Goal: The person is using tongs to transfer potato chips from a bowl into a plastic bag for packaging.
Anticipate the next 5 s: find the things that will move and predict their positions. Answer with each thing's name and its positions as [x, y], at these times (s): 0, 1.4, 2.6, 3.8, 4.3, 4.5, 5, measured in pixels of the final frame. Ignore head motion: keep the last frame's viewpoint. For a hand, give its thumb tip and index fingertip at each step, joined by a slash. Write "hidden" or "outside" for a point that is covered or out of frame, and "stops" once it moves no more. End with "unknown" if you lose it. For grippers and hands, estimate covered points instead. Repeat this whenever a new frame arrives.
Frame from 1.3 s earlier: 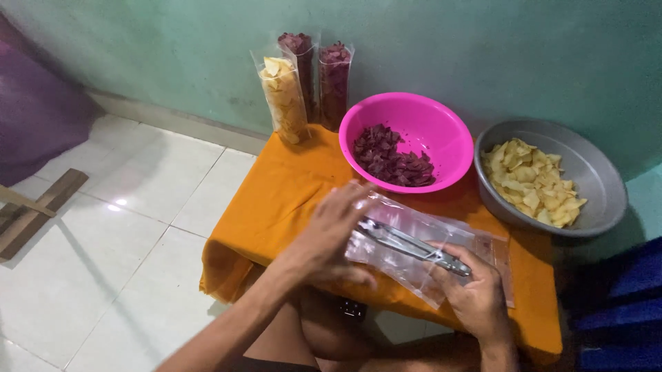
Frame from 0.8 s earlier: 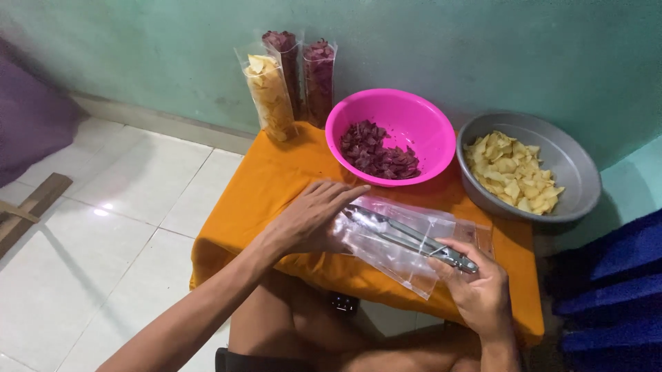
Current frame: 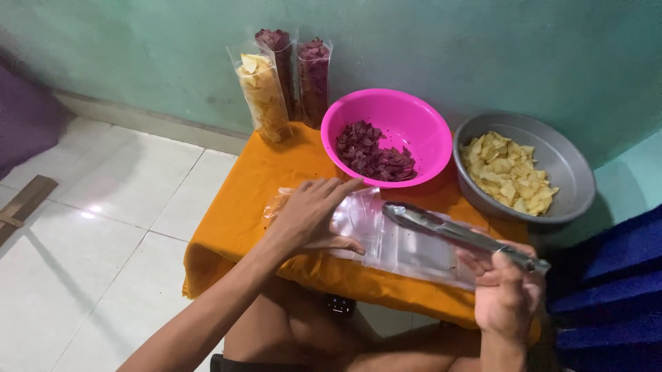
metal tongs: [463, 237] [537, 198] [614, 196] [562, 191] [473, 174] [453, 177] [583, 178]
clear plastic zip bag: [333, 219] [419, 175] [425, 174] [429, 177] [332, 168] [320, 169] [395, 171]
left hand: [364, 255]/[361, 178] [457, 209]/[466, 147] [469, 208]/[474, 132] [463, 210]/[452, 136] [360, 184]/[318, 115] [348, 187]/[320, 120] [411, 199]/[403, 135]
right hand: [501, 261]/[503, 249] [530, 206]/[545, 192] outside [611, 208]/[617, 191] [513, 189]/[518, 174] [492, 189]/[496, 174] [598, 197]/[628, 190]

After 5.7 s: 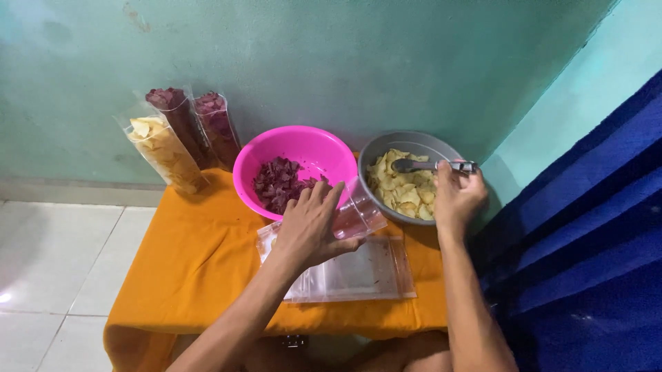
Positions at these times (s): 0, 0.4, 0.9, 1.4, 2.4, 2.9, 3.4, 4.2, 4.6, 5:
metal tongs: [433, 165] [469, 190] [474, 189] [471, 193] [435, 196] [405, 204] [487, 195] [491, 192] [500, 178] [490, 164]
clear plastic zip bag: [339, 217] [337, 220] [342, 221] [341, 223] [262, 205] [234, 235] [344, 207] [359, 199] [360, 200] [350, 193]
left hand: [358, 244]/[340, 184] [356, 241]/[334, 176] [359, 243]/[340, 181] [358, 246]/[340, 183] [290, 223]/[246, 164] [261, 247]/[224, 200] [354, 230]/[332, 176] [366, 227]/[359, 163] [367, 234]/[364, 166] [358, 216]/[347, 158]
right hand: [443, 162]/[453, 159] [508, 195]/[508, 190] [495, 192]/[504, 183] [484, 190]/[496, 186] [466, 205]/[471, 197] [430, 213]/[438, 201] [506, 201]/[521, 192] [511, 189]/[519, 185] [540, 182]/[541, 179] [513, 164]/[523, 164]

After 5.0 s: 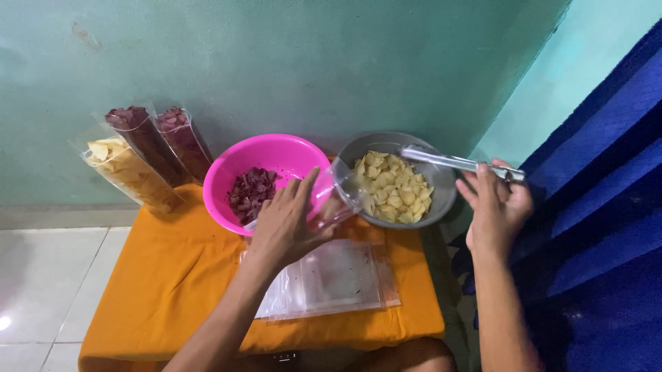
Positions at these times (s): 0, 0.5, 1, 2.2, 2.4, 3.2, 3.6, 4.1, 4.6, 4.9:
metal tongs: [462, 164] [403, 152] [441, 158] [405, 155] [419, 156] [445, 172] [454, 171] [427, 166] [448, 165] [421, 171]
clear plastic zip bag: [321, 205] [312, 197] [309, 200] [304, 202] [303, 203] [315, 201] [319, 204] [312, 199] [317, 208] [319, 210]
left hand: [331, 227]/[315, 168] [323, 224]/[303, 164] [321, 225]/[301, 165] [315, 228]/[291, 164] [314, 228]/[289, 164] [329, 225]/[297, 161] [332, 221]/[295, 159] [334, 219]/[291, 163] [336, 230]/[300, 171] [339, 233]/[305, 174]
right hand: [484, 164]/[496, 163] [404, 157]/[416, 144] [462, 156]/[472, 153] [417, 150]/[430, 150] [440, 153]/[450, 154] [476, 168]/[476, 177] [478, 174]/[485, 177] [431, 170]/[447, 161] [473, 166]/[486, 164] [461, 163]/[463, 168]

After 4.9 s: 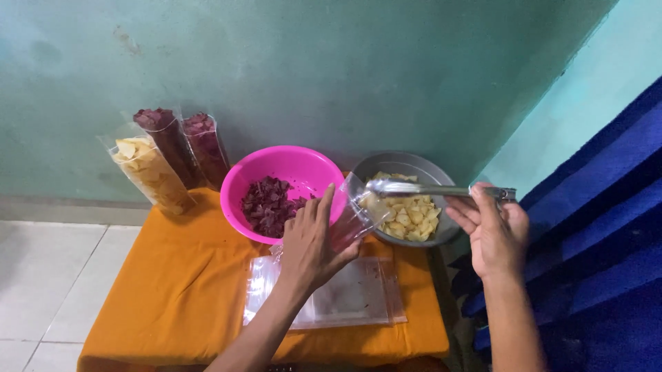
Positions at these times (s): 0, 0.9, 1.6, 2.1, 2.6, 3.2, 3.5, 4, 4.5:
metal tongs: [441, 190] [441, 177] [456, 181] [447, 188] [454, 188] [445, 181] [439, 180] [454, 182] [434, 196]
clear plastic zip bag: [341, 220] [326, 219] [328, 220] [328, 221] [330, 225] [333, 220] [331, 222] [331, 223] [336, 239]
left hand: [358, 244]/[330, 185] [343, 242]/[311, 185] [344, 244]/[314, 187] [342, 244]/[313, 188] [346, 248]/[317, 190] [347, 240]/[318, 187] [344, 242]/[315, 189] [345, 247]/[316, 191] [359, 261]/[312, 198]
right hand: [481, 186]/[481, 191] [461, 172]/[469, 174] [472, 177]/[487, 176] [464, 183]/[473, 187] [488, 190]/[489, 187] [460, 176]/[472, 178] [452, 175]/[463, 177] [489, 181]/[491, 179] [447, 193]/[462, 190]

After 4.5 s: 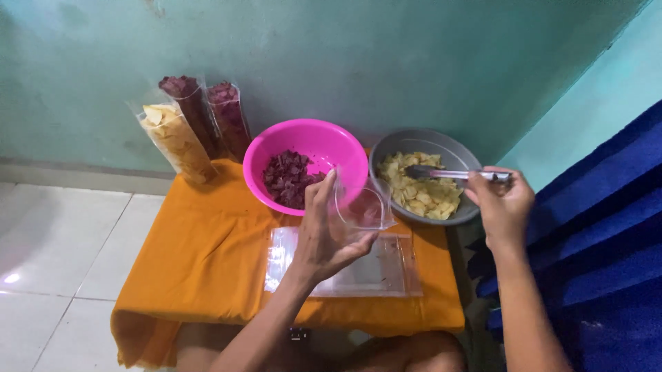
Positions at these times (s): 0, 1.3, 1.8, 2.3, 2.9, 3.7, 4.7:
metal tongs: [457, 175] [449, 203] stops
clear plastic zip bag: [357, 212] [363, 232] [364, 233] [379, 251] [364, 234] [400, 220] [393, 228]
left hand: [379, 235]/[335, 170] [336, 256]/[334, 256] [339, 258]/[336, 259] [383, 291]/[375, 221] [383, 280]/[335, 213] [328, 258]/[329, 234] [305, 265]/[278, 230]
right hand: [471, 172]/[487, 169] [374, 258]/[373, 257] [373, 254]/[371, 257] [380, 257]/[376, 255] [364, 275]/[376, 253] [394, 255]/[395, 243] [380, 261]/[380, 253]

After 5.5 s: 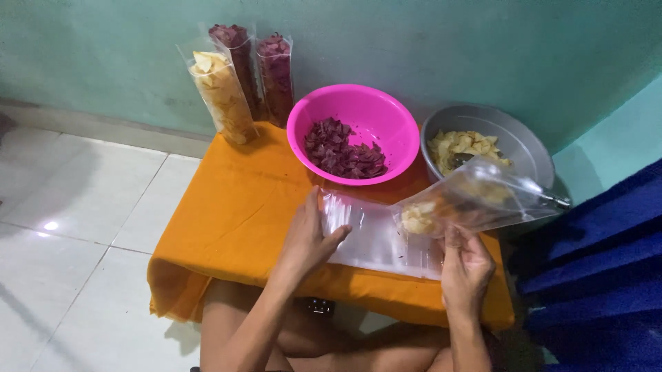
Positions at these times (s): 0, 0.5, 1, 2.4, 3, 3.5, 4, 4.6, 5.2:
metal tongs: [512, 182] [512, 182] [512, 182] [512, 182] [512, 182] [512, 182] [512, 182] [508, 114] [560, 120]
clear plastic zip bag: [471, 202] [416, 210] [415, 200] [416, 196] [408, 190] [414, 174] [418, 163] [432, 156] [435, 159]
left hand: [346, 229]/[316, 189] [389, 229]/[376, 183] [382, 227]/[390, 211] [327, 210]/[336, 196] [456, 204]/[382, 157] [431, 190]/[404, 137] [436, 185]/[417, 123] [444, 181]/[431, 124] [448, 183]/[433, 126]
right hand: [448, 233]/[447, 227] [428, 244]/[422, 230] [425, 236]/[425, 228] [433, 232]/[429, 229] [419, 249]/[409, 231] [448, 236]/[449, 215] [529, 188]/[552, 163] [495, 124]/[508, 105] [553, 122]/[561, 119]

